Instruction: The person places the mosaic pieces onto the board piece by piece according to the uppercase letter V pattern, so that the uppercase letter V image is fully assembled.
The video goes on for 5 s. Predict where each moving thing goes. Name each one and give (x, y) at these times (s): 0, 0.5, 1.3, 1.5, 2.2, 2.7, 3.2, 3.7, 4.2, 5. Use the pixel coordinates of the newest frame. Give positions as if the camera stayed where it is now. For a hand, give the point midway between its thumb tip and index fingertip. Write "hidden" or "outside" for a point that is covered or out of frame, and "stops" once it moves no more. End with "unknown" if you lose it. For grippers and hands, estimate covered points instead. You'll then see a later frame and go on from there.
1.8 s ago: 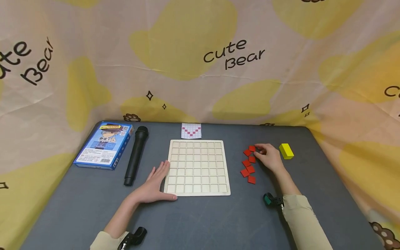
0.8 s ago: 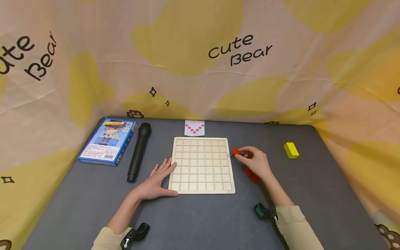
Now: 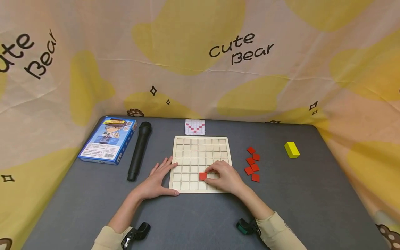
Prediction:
red square mosaic tile: (249, 171) (249, 171) (248, 170) (248, 170) (242, 167) (221, 167) (202, 169) (194, 168) stops
right hand: (203, 178) (204, 177) (247, 171) (248, 171) (241, 169) (220, 169) (201, 172) (193, 169) (206, 164) (247, 162)

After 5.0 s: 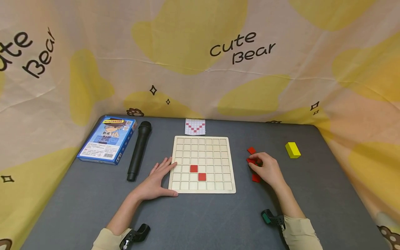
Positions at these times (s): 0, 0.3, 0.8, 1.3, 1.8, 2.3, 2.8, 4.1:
red square mosaic tile: (250, 161) (247, 161) (245, 162) (232, 161) (208, 162) (187, 161) stops
right hand: (247, 162) (244, 162) (243, 163) (230, 162) (206, 164) (185, 162) (185, 160) (251, 152)

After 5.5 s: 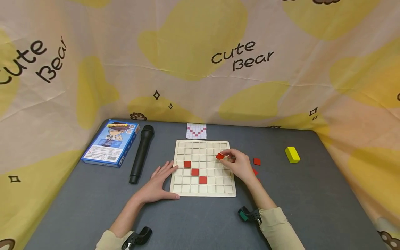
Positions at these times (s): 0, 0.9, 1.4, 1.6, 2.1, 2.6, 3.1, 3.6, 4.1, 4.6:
red square mosaic tile: (220, 156) (186, 158) (181, 157) stops
right hand: (219, 158) (184, 158) (179, 157) (179, 158) (189, 159) (219, 164) (245, 171) (253, 174) (251, 173) (249, 172)

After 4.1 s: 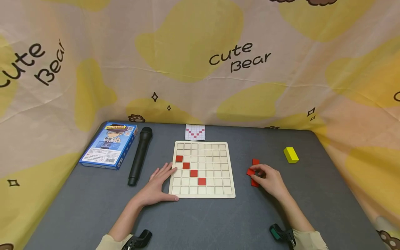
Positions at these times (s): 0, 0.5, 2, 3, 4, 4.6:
red square mosaic tile: (250, 172) (249, 172) (210, 173) stops
red square mosaic tile: (256, 162) (256, 162) (256, 162) (256, 162) (255, 162) (245, 161)
right hand: (250, 173) (248, 172) (208, 174) (246, 163) (255, 164) (244, 163)

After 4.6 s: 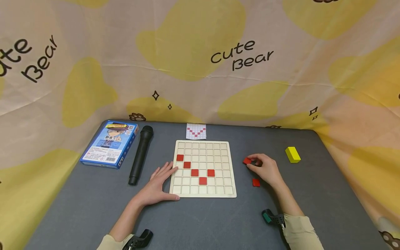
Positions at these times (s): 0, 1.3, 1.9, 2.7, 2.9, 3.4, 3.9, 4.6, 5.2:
red square mosaic tile: (247, 161) (218, 165) stops
red square mosaic tile: (256, 183) (256, 183) (256, 183) (256, 183) (256, 183) (256, 182) (255, 181) (240, 169) (229, 160)
right hand: (246, 162) (217, 165) (219, 166) (245, 172) (250, 177) (254, 182) (253, 182) (238, 170) (227, 160)

